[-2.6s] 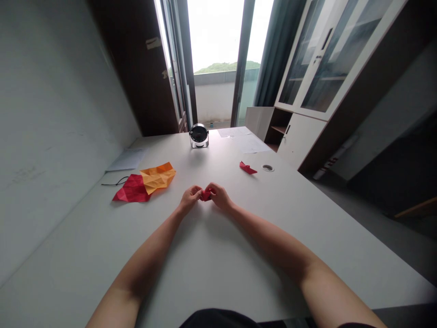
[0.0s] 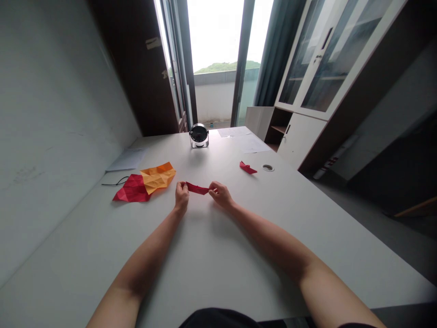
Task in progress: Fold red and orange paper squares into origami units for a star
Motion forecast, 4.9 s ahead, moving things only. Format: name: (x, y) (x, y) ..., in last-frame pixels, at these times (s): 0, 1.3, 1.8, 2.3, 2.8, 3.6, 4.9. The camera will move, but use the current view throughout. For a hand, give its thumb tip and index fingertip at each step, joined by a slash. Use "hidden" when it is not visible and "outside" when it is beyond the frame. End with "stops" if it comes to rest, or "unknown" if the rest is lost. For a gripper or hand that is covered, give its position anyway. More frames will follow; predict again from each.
red folded origami unit: (197, 190) (203, 190) (201, 190) (199, 188) (215, 177) (250, 170) (245, 172)
left hand: (187, 183)/(187, 185) (198, 187)/(199, 190) (199, 188)/(199, 189) (198, 187)/(198, 187) (192, 184)/(195, 187) (196, 188)/(199, 190) (175, 182)/(175, 183)
right hand: (211, 191)/(211, 192) (206, 193)/(206, 195) (205, 194)/(206, 197) (206, 194)/(207, 198) (220, 182)/(221, 185) (252, 174)/(257, 173) (240, 174)/(239, 174)

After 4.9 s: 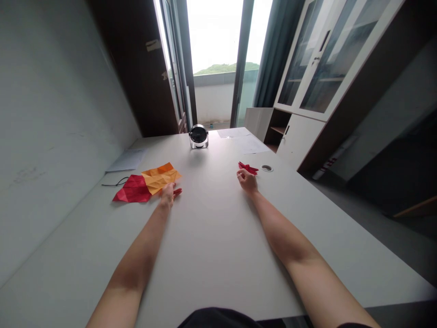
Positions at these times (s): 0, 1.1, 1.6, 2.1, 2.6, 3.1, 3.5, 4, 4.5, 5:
orange paper square: (161, 179) (202, 192) (202, 194) (201, 194) (202, 195) (201, 192) stops
left hand: (174, 182)/(174, 183) (192, 189)/(191, 187) (201, 197)/(201, 197) (195, 195)/(198, 196) (195, 196)/(197, 186) (195, 193)/(193, 186) (189, 192)/(191, 183) (190, 193)/(186, 181) (189, 189)/(188, 182) (185, 184)/(185, 180)
right hand: (239, 175)/(238, 174) (215, 185)/(213, 185) (213, 193)/(211, 193) (210, 196)/(208, 194) (210, 197)/(208, 189) (210, 194)/(208, 186) (208, 201)/(208, 186) (210, 199)/(209, 190) (211, 198)/(209, 189) (212, 195)/(210, 190)

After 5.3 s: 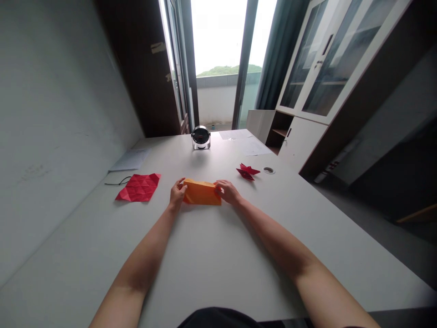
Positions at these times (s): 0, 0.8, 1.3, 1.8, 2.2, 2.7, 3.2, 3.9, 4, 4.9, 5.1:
left hand: (188, 184)/(186, 178) (190, 186)/(190, 186) (188, 182)/(186, 188) (189, 186)/(188, 183) (202, 197)/(204, 192) (205, 199)/(207, 191) unknown
right hand: (217, 190)/(215, 191) (219, 182)/(218, 183) (220, 181)/(219, 182) (219, 184)/(218, 186) (214, 189)/(210, 185) (209, 198)/(204, 191) (209, 198)/(210, 186) (209, 197)/(205, 190) (209, 197)/(205, 191) (214, 190)/(214, 182) (216, 189)/(212, 181)

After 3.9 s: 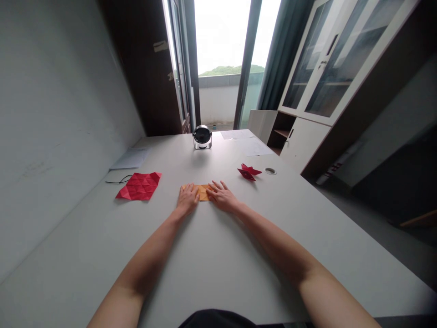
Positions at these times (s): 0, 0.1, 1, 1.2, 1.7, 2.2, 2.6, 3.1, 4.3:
right hand: (210, 197)/(206, 190) (210, 197)/(206, 191) (215, 191)/(215, 182) (217, 189)/(213, 181) (209, 198)/(203, 192) (211, 195)/(211, 198) (211, 197)/(208, 193) (209, 197)/(206, 191) (214, 190)/(210, 185)

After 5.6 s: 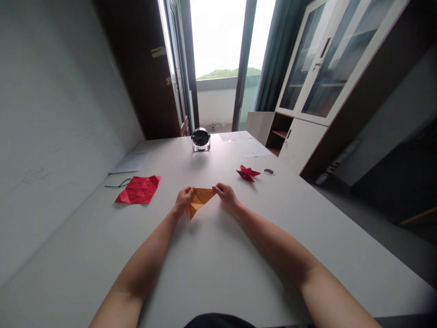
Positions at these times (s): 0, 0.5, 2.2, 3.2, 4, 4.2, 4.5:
orange paper square: (199, 199) (202, 191) (207, 186) (203, 189) (206, 206) (206, 202) (207, 200)
left hand: (196, 189)/(197, 194) (193, 186)/(194, 188) (205, 192)/(206, 194) (199, 190)/(200, 193) (199, 198)/(200, 198) stops
right hand: (214, 187)/(217, 193) (206, 193)/(204, 189) (207, 192)/(208, 196) (221, 181)/(221, 187) (207, 201)/(202, 198) (212, 196)/(207, 192) (217, 194)/(211, 189)

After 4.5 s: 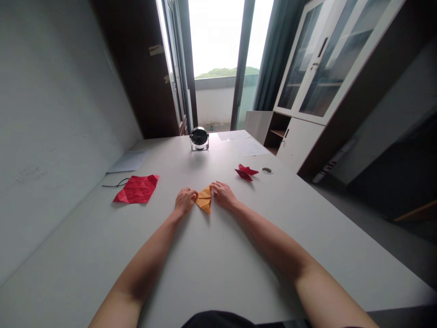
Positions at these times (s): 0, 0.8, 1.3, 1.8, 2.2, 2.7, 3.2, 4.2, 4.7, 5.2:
orange paper square: (205, 199) (198, 203) (198, 204) (197, 203) (196, 201) (197, 201) (198, 201) (204, 195) stops
left hand: (195, 197)/(198, 197) (194, 195)/(199, 195) (195, 195)/(198, 195) (193, 194)/(198, 194) (192, 194)/(197, 194) (194, 194)/(197, 194) (194, 188)/(198, 192) (198, 192)/(201, 185) (196, 193)/(198, 187) (199, 194)/(200, 190)
right hand: (216, 193)/(209, 188) (205, 203)/(204, 200) (207, 205)/(203, 201) (207, 203)/(204, 201) (206, 203)/(205, 201) (205, 202)/(205, 201) (206, 199)/(207, 198) (213, 191)/(208, 186) (213, 189)/(209, 187) (210, 191)/(209, 192)

